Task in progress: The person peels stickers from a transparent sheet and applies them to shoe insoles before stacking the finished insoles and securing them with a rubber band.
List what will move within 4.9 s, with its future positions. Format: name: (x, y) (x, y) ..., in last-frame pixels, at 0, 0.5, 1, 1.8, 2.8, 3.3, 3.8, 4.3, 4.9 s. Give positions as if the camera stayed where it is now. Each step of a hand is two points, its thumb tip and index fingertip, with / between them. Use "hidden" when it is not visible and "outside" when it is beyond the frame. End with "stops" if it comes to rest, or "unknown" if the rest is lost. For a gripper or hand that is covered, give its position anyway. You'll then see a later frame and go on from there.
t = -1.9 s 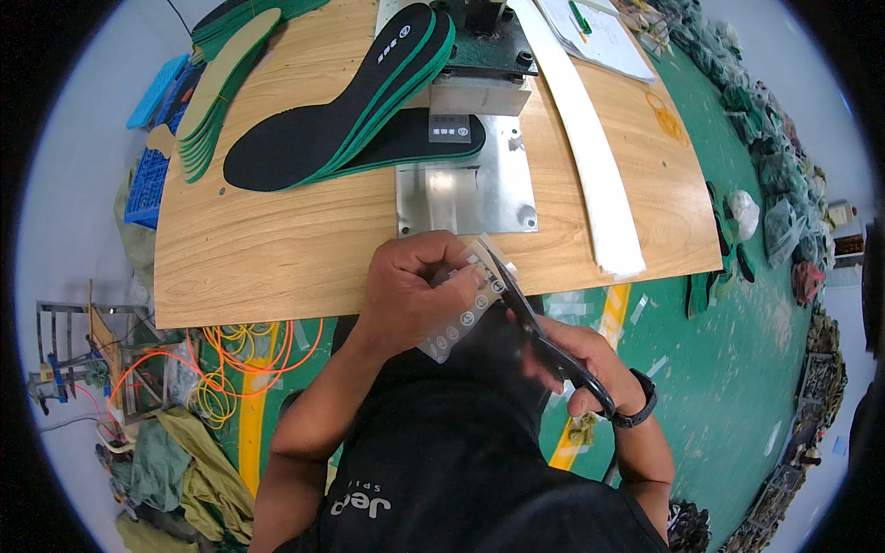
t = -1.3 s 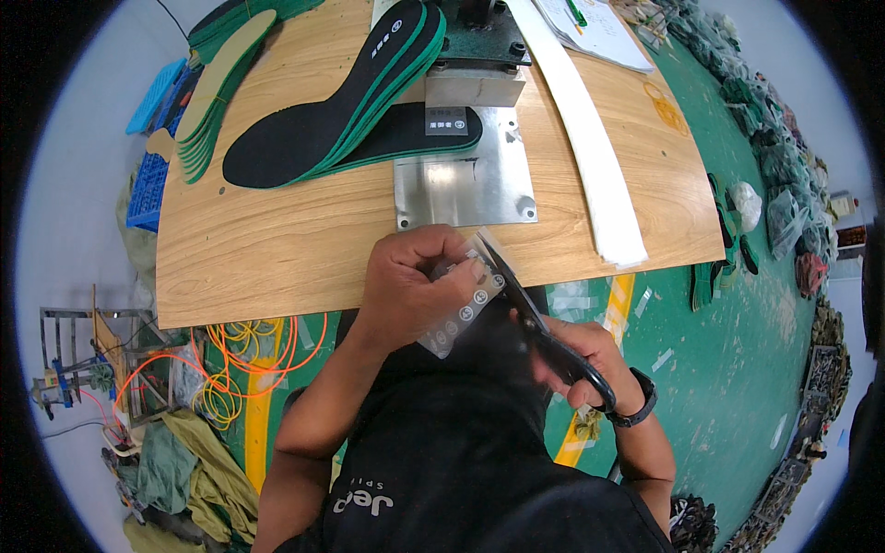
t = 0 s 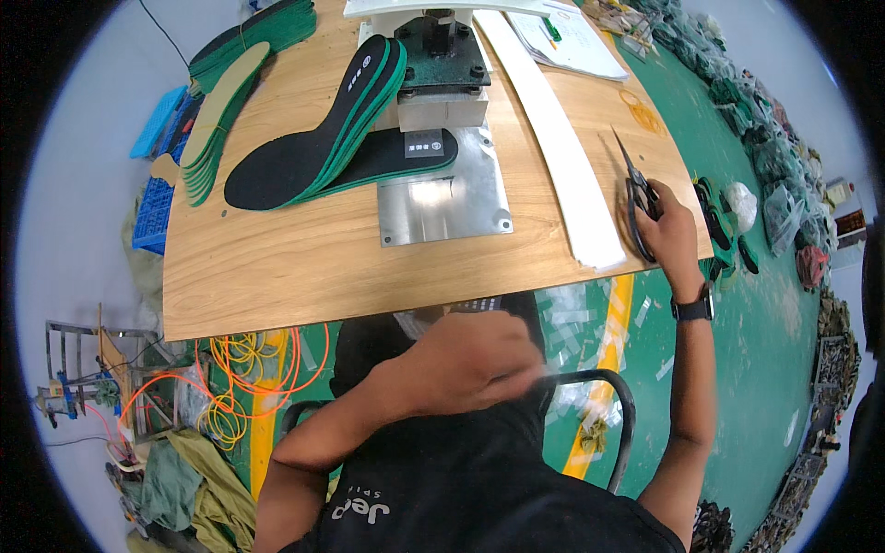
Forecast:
black scissors: (637, 194) (627, 166) stops
transparent sticker strip: (456, 310) (470, 304) (436, 288) (375, 313) (431, 221) stops
stack of black and green insoles: (325, 149) (325, 149) (347, 148) (331, 137) (311, 135) (312, 139) (317, 140) (327, 138) (354, 158)
left hand: (527, 374)/(524, 366) (371, 234)/(330, 159) (355, 182)/(351, 130) (326, 155)/(333, 108) (304, 141)/(299, 118) (309, 153)/(305, 123) (315, 153)/(315, 117) (319, 154)/(322, 111) (351, 185)/(348, 106)
right hand: (637, 211)/(654, 188) (484, 324)/(486, 306) (451, 287)/(459, 283) (402, 328)/(410, 319) (438, 172)/(447, 198) (440, 177)/(449, 202) (440, 180)/(450, 207) (439, 178)/(452, 205) (442, 188)/(448, 210)

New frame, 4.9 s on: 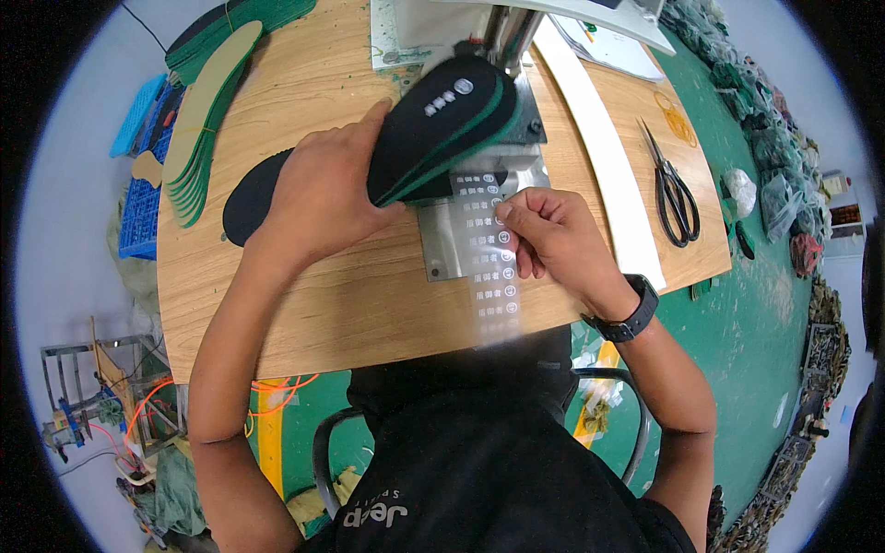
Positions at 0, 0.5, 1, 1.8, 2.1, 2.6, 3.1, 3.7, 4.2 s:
transparent sticker strip: (489, 256) (492, 247) (490, 249) (490, 257) (511, 254) (573, 200) stops
stack of black and green insoles: (387, 166) (324, 139) (331, 146) (348, 149) (329, 176) (320, 225) (320, 276) (693, 185) (684, 157)
stack of black and green insoles: (205, 120) (205, 120) (205, 120) (205, 120) (205, 120) (205, 120) (205, 120) (213, 104) (194, 141)
yellow rubber band: (205, 129) (205, 129) (205, 129) (205, 129) (205, 129) (205, 129) hidden hidden (194, 162)
left hand: (387, 201)/(381, 103) (327, 153)/(316, 122) (331, 159)/(322, 121) (347, 168)/(345, 113) (327, 209)/(302, 132) (294, 263)/(273, 196) (265, 375)/(209, 271) (206, 95)/(191, 87) (182, 130)/(178, 122)
right hand: (500, 212)/(506, 236) (494, 184)/(509, 217) (494, 194)/(502, 223) (495, 199)/(508, 231) (528, 220)/(527, 241) (692, 68)/(671, 53) (358, 314)/(340, 253) (699, 257)/(743, 199) (692, 142)/(695, 142)

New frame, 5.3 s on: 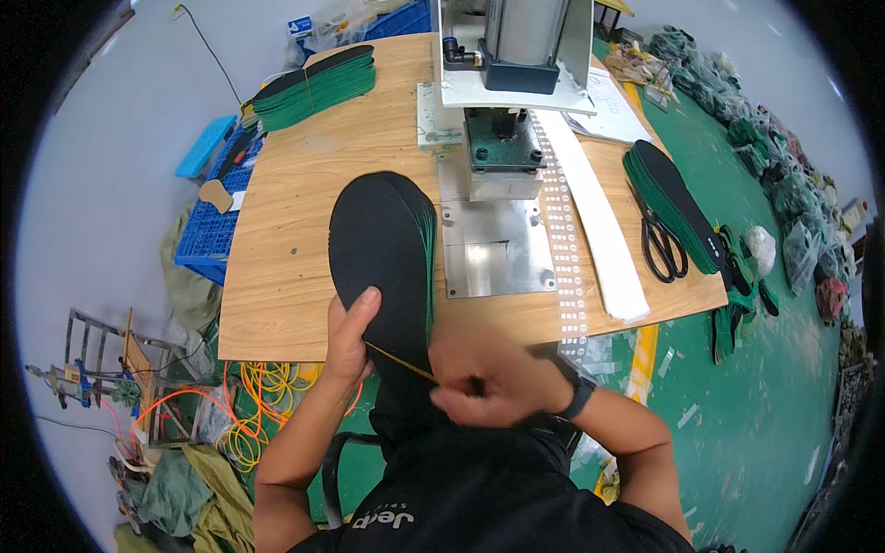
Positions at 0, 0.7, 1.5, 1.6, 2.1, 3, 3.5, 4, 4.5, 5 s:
stack of black and green insoles: (387, 297) (318, 295) (409, 282) (410, 282) (409, 296) (416, 293) (422, 303) (424, 295) (423, 295) (419, 288)
yellow rubber band: (401, 361) (427, 242) (524, 250) (534, 252) (525, 262) (538, 267) (546, 254) (546, 262) (563, 277) (556, 268)
left hand: (372, 292)/(382, 262) (187, 343)/(183, 216) (347, 316)/(316, 246) (349, 317)/(315, 248) (348, 329)/(327, 262) (348, 328)/(319, 270) (333, 287)/(333, 261) (273, 274)/(324, 245) (343, 344)/(330, 266) (343, 342)/(329, 257)
right hand: (438, 400)/(454, 387) (398, 338)/(388, 250) (490, 315)/(488, 257) (493, 317)/(490, 256) (498, 322)/(485, 259) (497, 321)/(499, 261) (511, 287)/(518, 255) (547, 270)/(532, 241) (515, 328)/(528, 259) (515, 322)/(529, 251)

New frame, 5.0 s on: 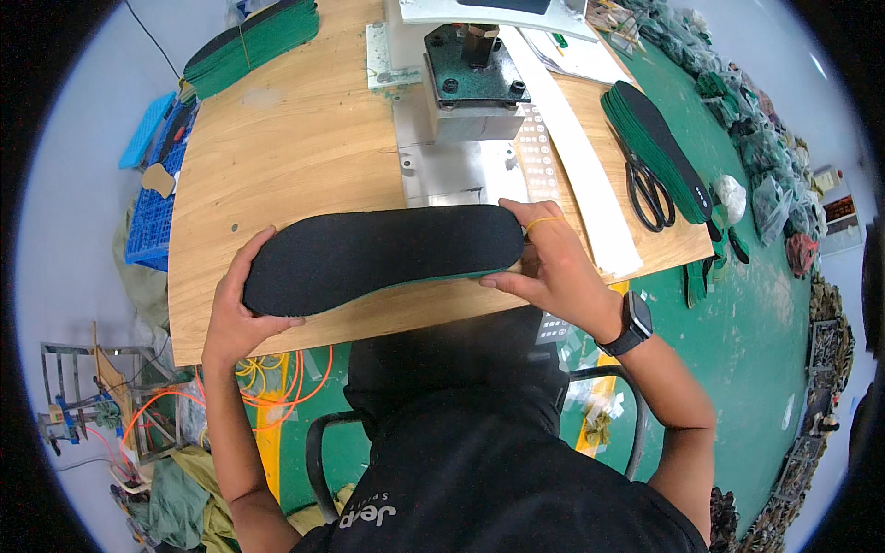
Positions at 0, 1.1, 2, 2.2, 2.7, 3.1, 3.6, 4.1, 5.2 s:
transparent sticker strip: (541, 180) (541, 180) (559, 270) (564, 275) (556, 271) (506, 389) (474, 280) (464, 204) (478, 206)
stack of black and green insoles: (380, 254) (379, 171) (383, 172) stops
yellow rubber band: (541, 221) (531, 139) (557, 171) hidden hidden hidden (476, 278) hidden hidden
left hand: (302, 328)/(272, 231) (304, 226)/(272, 136) (230, 223)/(210, 180) (349, 250)/(354, 226) (507, 404)/(519, 380) (489, 361)/(495, 352) (421, 209)/(434, 227) (392, 132)/(382, 110) (410, 189)/(398, 130)
right hand: (495, 285)/(508, 202) (483, 179)/(502, 145) (541, 196)/(538, 170) (549, 209)/(542, 190) (535, 324)/(531, 313) (498, 428)/(504, 409) (442, 295)/(439, 322) (458, 205)/(446, 227) (480, 172)/(469, 188)

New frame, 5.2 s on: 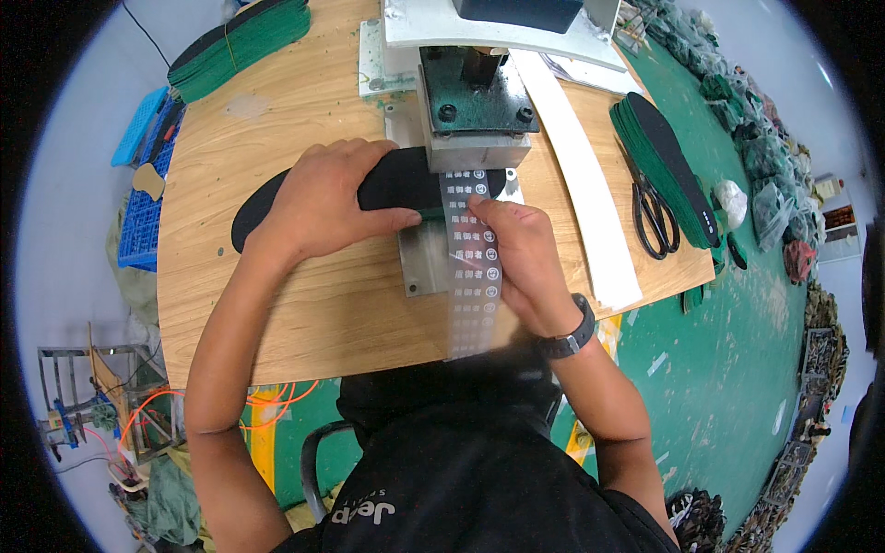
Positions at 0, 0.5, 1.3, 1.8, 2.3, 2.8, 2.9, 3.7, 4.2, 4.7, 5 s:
transparent sticker strip: (473, 263) (473, 260) (510, 260) (480, 258) (477, 267) (511, 266) (506, 266) (477, 268) (518, 266) (474, 259) (469, 270)
stack of black and green insoles: (376, 196) (372, 195) (368, 197) (374, 191) (372, 196) (369, 190) (370, 191) (366, 189) (366, 188) (350, 183) (365, 184)
left hand: (400, 217)/(387, 149) (398, 217)/(385, 148) (363, 189)/(378, 159) (343, 177)/(347, 169) (364, 185)/(368, 159) (378, 195)/(383, 134) (357, 176)/(369, 129) (363, 179)/(366, 155) (371, 191)/(373, 154) (330, 164)/(337, 159) (363, 193)/(365, 152)
right hand: (476, 200)/(464, 217) (474, 199)/(464, 219) (517, 229)/(508, 245) (484, 202)/(472, 220) (479, 200)/(470, 225) (517, 220)/(505, 234) (513, 226)/(501, 240) (477, 200)/(468, 226) (525, 223)/(511, 234) (477, 205)/(468, 228) (472, 200)/(462, 231)

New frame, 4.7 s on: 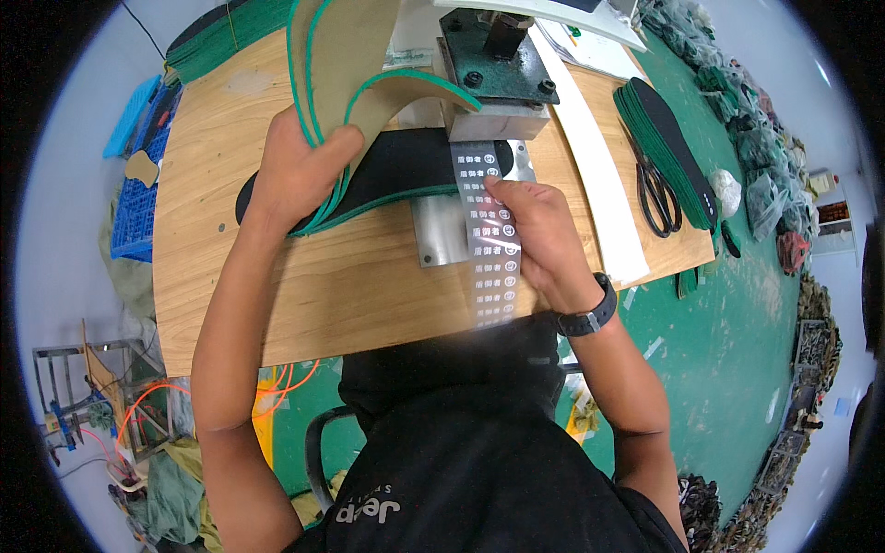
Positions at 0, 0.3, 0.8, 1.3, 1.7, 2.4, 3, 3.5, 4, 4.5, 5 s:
transparent sticker strip: (489, 232) (485, 243) (488, 233) (488, 244) (522, 238) (485, 232) (503, 238) (485, 236) (479, 232) (479, 240) (485, 245)
stack of black and green insoles: (362, 155) (379, 154) (389, 153) (394, 155) (381, 155) (364, 157) (390, 156) (348, 157) (347, 158) (396, 165) (358, 150)
left hand: (346, 132)/(351, 129) (380, 163)/(381, 122) (404, 195)/(388, 130) (407, 191)/(400, 108) (385, 167)/(390, 115) (358, 142)/(367, 106) (393, 183)/(398, 108) (351, 139)/(358, 108) (354, 144)/(351, 125) (400, 192)/(401, 100) (365, 148)/(367, 117)
right hand: (492, 179)/(483, 201) (488, 174)/(477, 204) (502, 177)/(483, 196) (490, 186)/(483, 210) (530, 195)/(516, 212) (484, 180)/(478, 205) (515, 195)/(501, 208) (489, 189)/(480, 210) (483, 179)/(474, 202) stops

